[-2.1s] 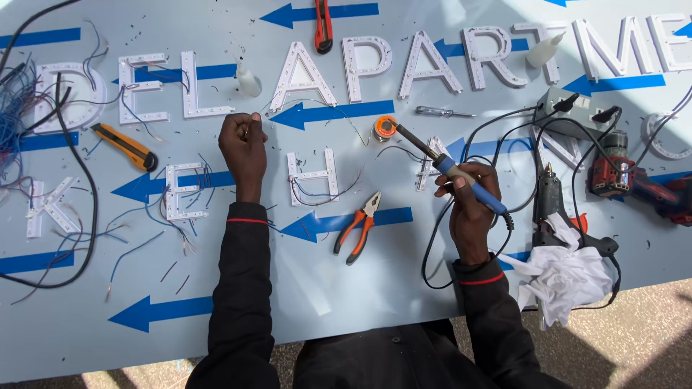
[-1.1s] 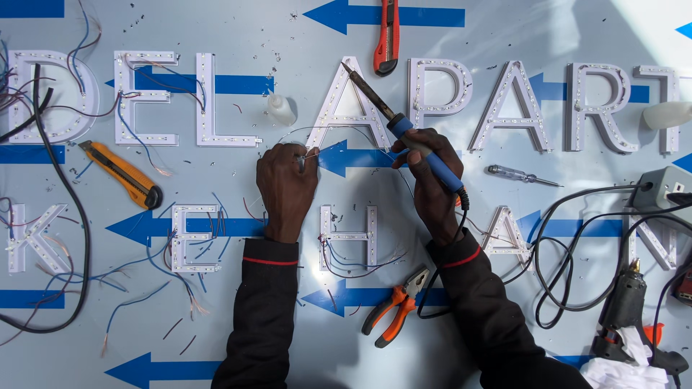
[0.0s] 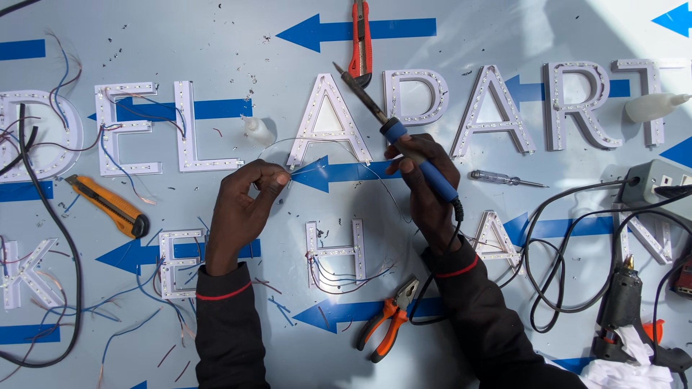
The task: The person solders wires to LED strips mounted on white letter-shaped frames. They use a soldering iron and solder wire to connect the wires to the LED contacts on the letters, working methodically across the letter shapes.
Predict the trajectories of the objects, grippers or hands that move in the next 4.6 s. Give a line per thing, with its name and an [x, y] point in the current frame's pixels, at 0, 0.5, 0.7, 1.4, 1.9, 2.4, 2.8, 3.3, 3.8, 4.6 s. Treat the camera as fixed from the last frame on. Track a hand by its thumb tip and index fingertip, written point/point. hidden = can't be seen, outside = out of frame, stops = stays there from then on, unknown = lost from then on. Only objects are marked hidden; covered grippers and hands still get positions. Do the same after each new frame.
blue-handled soldering iron: [395, 131] [364, 183] [349, 191] [372, 117] [430, 70] [395, 91] [425, 97] [423, 97] [384, 104] [395, 115]
thin silver solder wire: [308, 151] [321, 232] [316, 249] [310, 153] [291, 133] [308, 116] [296, 133] [309, 140] [293, 138] [313, 143]
left hand: [285, 177]/[290, 176] [308, 233]/[316, 233] [297, 265]/[306, 266] [293, 165]/[295, 168] [285, 137]/[284, 142] [303, 126]/[302, 131] [293, 135]/[293, 143] [306, 145]/[299, 150] [289, 142]/[285, 147] [308, 148]/[306, 155]
right hand: [409, 161]/[401, 143] [332, 240]/[329, 240] [354, 241]/[340, 245] [356, 179]/[337, 147] [464, 79]/[454, 60] [412, 91]/[413, 83] [448, 79]/[444, 89] [443, 74]/[443, 90] [398, 97]/[398, 95] [406, 96]/[411, 107]

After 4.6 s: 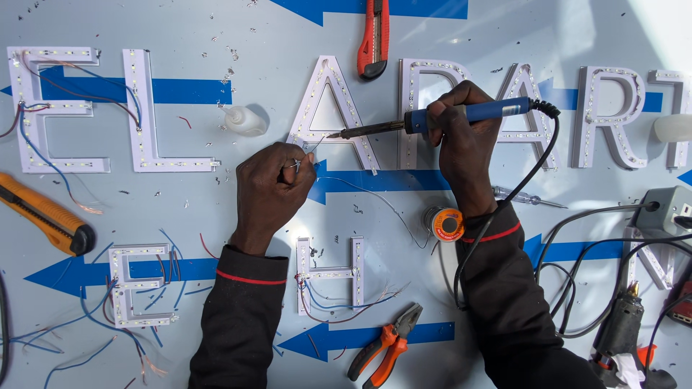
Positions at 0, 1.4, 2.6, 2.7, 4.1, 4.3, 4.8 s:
blue-handled soldering iron: [416, 121] [417, 140] stops
right hand: [434, 99]/[437, 112] [431, 141]/[434, 133] stops

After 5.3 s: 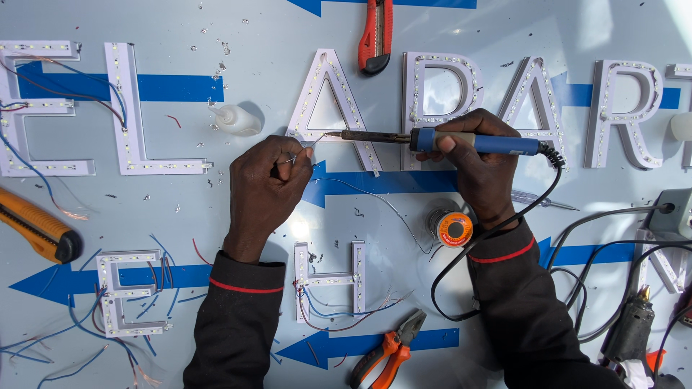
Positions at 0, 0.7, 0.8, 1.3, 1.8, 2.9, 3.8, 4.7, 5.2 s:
blue-handled soldering iron: [423, 139] [422, 139] [423, 138] [421, 138] [429, 123] [400, 102] stops
thin silver solder wire: [314, 145] [315, 144] [315, 144] [314, 143] [295, 131] [296, 121] stops
left hand: [306, 152]/[303, 159] [307, 152]/[304, 159] [307, 151]/[304, 160] [307, 151]/[304, 159] [289, 138]/[289, 143] [289, 132]/[287, 134] stops
right hand: [443, 137]/[436, 132] [441, 134]/[433, 130] [441, 133]/[434, 129] [441, 135]/[434, 131] [458, 117]/[445, 115] [424, 86]/[416, 93] [426, 92]/[418, 98] [425, 91]/[418, 97] [420, 92]/[413, 98]

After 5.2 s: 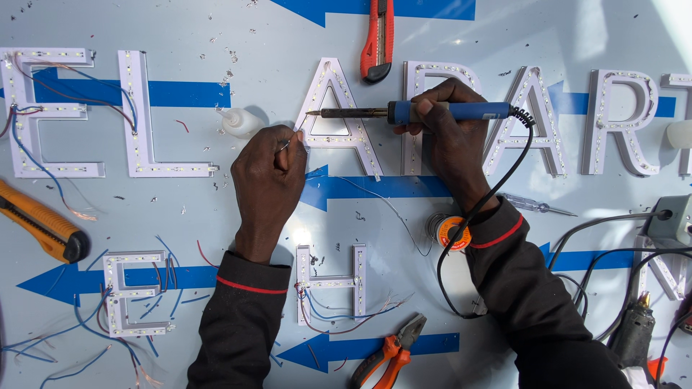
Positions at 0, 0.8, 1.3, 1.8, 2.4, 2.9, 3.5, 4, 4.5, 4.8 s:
blue-handled soldering iron: [400, 112] [401, 109] [404, 109] [403, 111] [403, 112] [404, 109] [408, 107] [459, 100] [452, 100] [452, 101]
thin silver solder wire: [302, 126] [302, 123] [301, 128] [302, 125] [304, 125] [303, 124] [305, 121] [342, 129] [351, 119] [355, 115]
left hand: [297, 136]/[294, 137] [297, 130]/[295, 130] [295, 136]/[295, 136] [296, 134]/[296, 131] [297, 135]/[298, 131] [296, 132]/[297, 128] [300, 131]/[298, 127] [334, 135]/[331, 144] [335, 133]/[345, 119] [337, 121]/[352, 115]
right hand: [420, 100]/[414, 105] [428, 98]/[418, 101] [430, 96]/[421, 102] [427, 98]/[420, 105] [426, 99]/[418, 106] [427, 96]/[419, 102] [436, 93]/[425, 98] [489, 79]/[484, 92] [480, 80]/[477, 92] [481, 80]/[477, 93]

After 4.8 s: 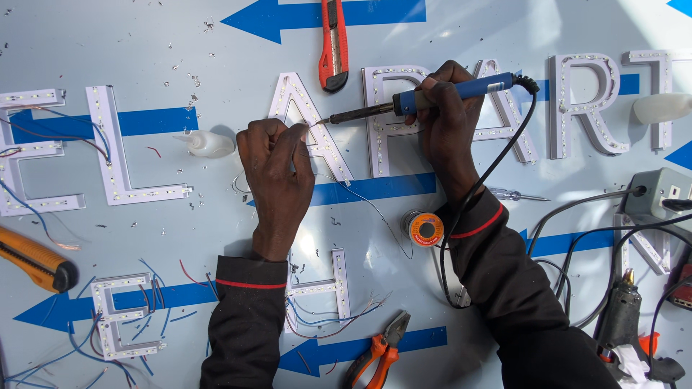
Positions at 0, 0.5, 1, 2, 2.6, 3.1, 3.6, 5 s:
blue-handled soldering iron: [405, 103] [405, 103] [406, 103] [407, 103] [407, 103] [413, 102] [407, 101] [425, 110]
thin silver solder wire: [311, 126] [311, 128] [308, 129] [311, 129] [311, 130] [304, 135] [298, 124] [310, 155]
left hand: [295, 134]/[308, 127] [297, 136]/[305, 130] [293, 142]/[300, 133] [294, 141]/[305, 131] [298, 141]/[307, 134] [291, 141]/[296, 138] [285, 136]/[294, 129] [291, 161]/[302, 159]
right hand: [428, 80]/[429, 93] [430, 81]/[428, 93] [429, 81]/[429, 92] [431, 80]/[429, 93] [430, 80]/[432, 96] [439, 79]/[438, 96] [433, 78]/[431, 92] [448, 79]/[450, 101]

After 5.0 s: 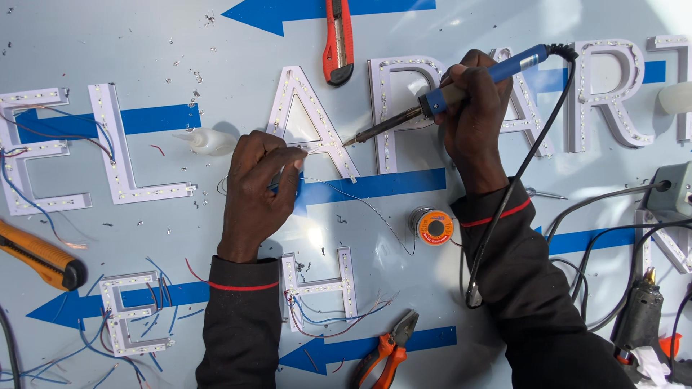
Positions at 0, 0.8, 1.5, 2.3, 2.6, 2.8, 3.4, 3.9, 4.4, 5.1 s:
thin silver solder wire: [313, 151] [331, 153] [331, 153] [332, 153] [333, 151] stops
left hand: [293, 158]/[304, 155] [304, 156]/[323, 156] [303, 155]/[324, 157] [305, 156]/[325, 154] [307, 155]/[326, 152] [306, 154]/[326, 152] [304, 164]/[327, 153] [307, 157]/[330, 147] stops

